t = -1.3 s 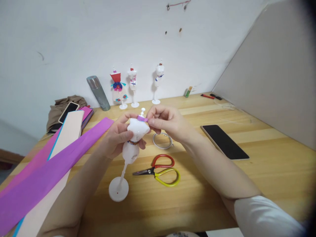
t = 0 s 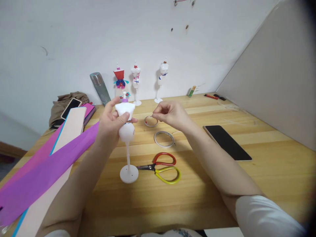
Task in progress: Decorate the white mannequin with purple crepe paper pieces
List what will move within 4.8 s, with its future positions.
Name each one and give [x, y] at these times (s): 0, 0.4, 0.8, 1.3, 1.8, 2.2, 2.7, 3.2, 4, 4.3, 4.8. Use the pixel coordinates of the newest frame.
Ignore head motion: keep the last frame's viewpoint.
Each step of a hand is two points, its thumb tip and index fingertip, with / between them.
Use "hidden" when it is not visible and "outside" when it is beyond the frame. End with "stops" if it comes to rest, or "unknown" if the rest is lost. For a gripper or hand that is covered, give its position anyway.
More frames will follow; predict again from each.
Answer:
white mannequin with purple collar and brown belt: [127, 132] [120, 130] [120, 129] [128, 126] [131, 124] [138, 118] [141, 118] [135, 118] stops
purple crepe paper sheet: [52, 168] [52, 168] [52, 168] [52, 168] [52, 168] [57, 166] [59, 164] [61, 164] [61, 165] stops
white tape roll: [164, 139] [164, 139] [164, 139] [164, 139] [164, 139] [164, 139] [164, 139] [164, 139] [163, 141] [172, 140] [171, 141]
thin tape backing strip: [150, 118] [181, 131] [181, 132] [189, 132] stops
left hand: [131, 113]/[120, 97] [124, 110]/[115, 94] [127, 111]/[117, 95] [131, 113]/[119, 96] [130, 114]/[129, 103] [111, 117]/[108, 113] [102, 124]/[103, 124] [104, 124]/[103, 125] stops
right hand: [150, 115]/[155, 117] [167, 125]/[170, 126] [169, 130]/[170, 132] [133, 139]/[128, 132] [133, 145]/[131, 145] [136, 136]/[136, 136] [136, 131]/[139, 134] [137, 135]/[134, 133] [156, 137]/[156, 139] [166, 132]/[170, 131] [146, 139]/[142, 139]

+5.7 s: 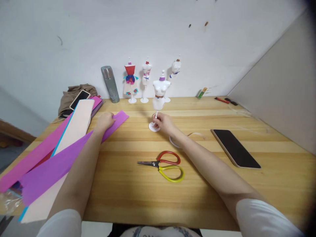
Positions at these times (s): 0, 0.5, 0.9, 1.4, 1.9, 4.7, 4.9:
white mannequin with purple collar and brown belt: [159, 103] [148, 110] [146, 110] [153, 105] stops
purple crepe paper sheet: [73, 152] [72, 155] [78, 151] [81, 151] hidden [102, 146] [104, 147]
left hand: [114, 119]/[113, 120] [112, 121]/[114, 122] [118, 117]/[117, 117] [121, 117]/[121, 119] unknown
right hand: [153, 120]/[154, 122] [145, 128]/[142, 126] [144, 129]/[140, 128] [150, 123]/[146, 119] [150, 124]/[146, 121] [138, 134]/[133, 126] [137, 135]/[133, 127]

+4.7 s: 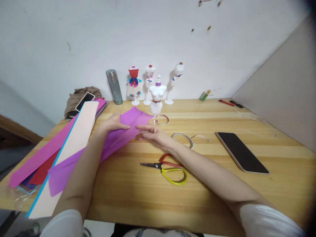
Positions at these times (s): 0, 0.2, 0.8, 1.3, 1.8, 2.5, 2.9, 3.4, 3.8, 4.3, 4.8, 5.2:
purple crepe paper sheet: [106, 146] [108, 148] [111, 150] [112, 148] [109, 140] [107, 138] [106, 135] [106, 133] [108, 138] [108, 145] [109, 147] [111, 144]
left hand: [129, 127]/[122, 110] [126, 131]/[124, 119] [127, 138]/[127, 137] [127, 129]/[124, 130] [112, 117]/[114, 118] [116, 116]/[111, 112] unknown

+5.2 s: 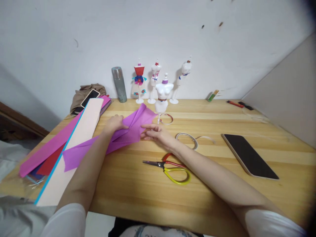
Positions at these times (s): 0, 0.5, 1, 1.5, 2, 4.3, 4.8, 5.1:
purple crepe paper sheet: [115, 140] [115, 140] [115, 139] [113, 143] [114, 144] [111, 138] [119, 139] [132, 147]
left hand: [128, 128]/[123, 122] [124, 128]/[123, 124] [120, 122]/[121, 121] [129, 136]/[127, 137] [131, 135]/[128, 133] [132, 119]/[128, 120] [136, 127]/[132, 127] [142, 131]/[142, 128]

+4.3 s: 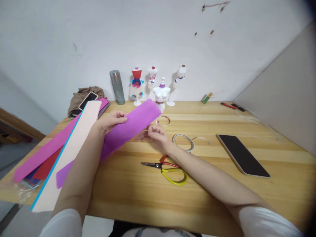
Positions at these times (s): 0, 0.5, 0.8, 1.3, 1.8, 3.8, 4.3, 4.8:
purple crepe paper sheet: [110, 140] [117, 141] [130, 149] [139, 144] [141, 150] stops
left hand: [130, 121]/[126, 122] [134, 129]/[130, 128] [140, 133]/[140, 130] [147, 118]/[146, 116] unknown

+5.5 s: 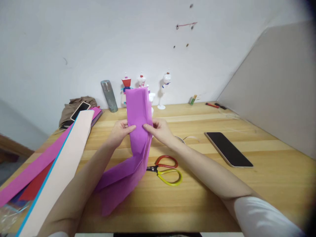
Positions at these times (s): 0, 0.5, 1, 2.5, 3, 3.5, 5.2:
purple crepe paper sheet: [139, 155] [139, 154] [137, 154] [136, 153] [130, 158] [131, 159] [139, 150]
left hand: [139, 127]/[139, 125] [138, 129]/[138, 128] [135, 127]/[137, 126] [137, 126]/[138, 127] [133, 127]/[134, 124] [137, 128]/[136, 125] [141, 120]/[140, 121]
right hand: [143, 125]/[144, 130] [142, 126]/[143, 129] [142, 128]/[148, 135] [144, 125]/[149, 132] [144, 128]/[141, 128] [148, 128]/[145, 129] [151, 122]/[152, 125]

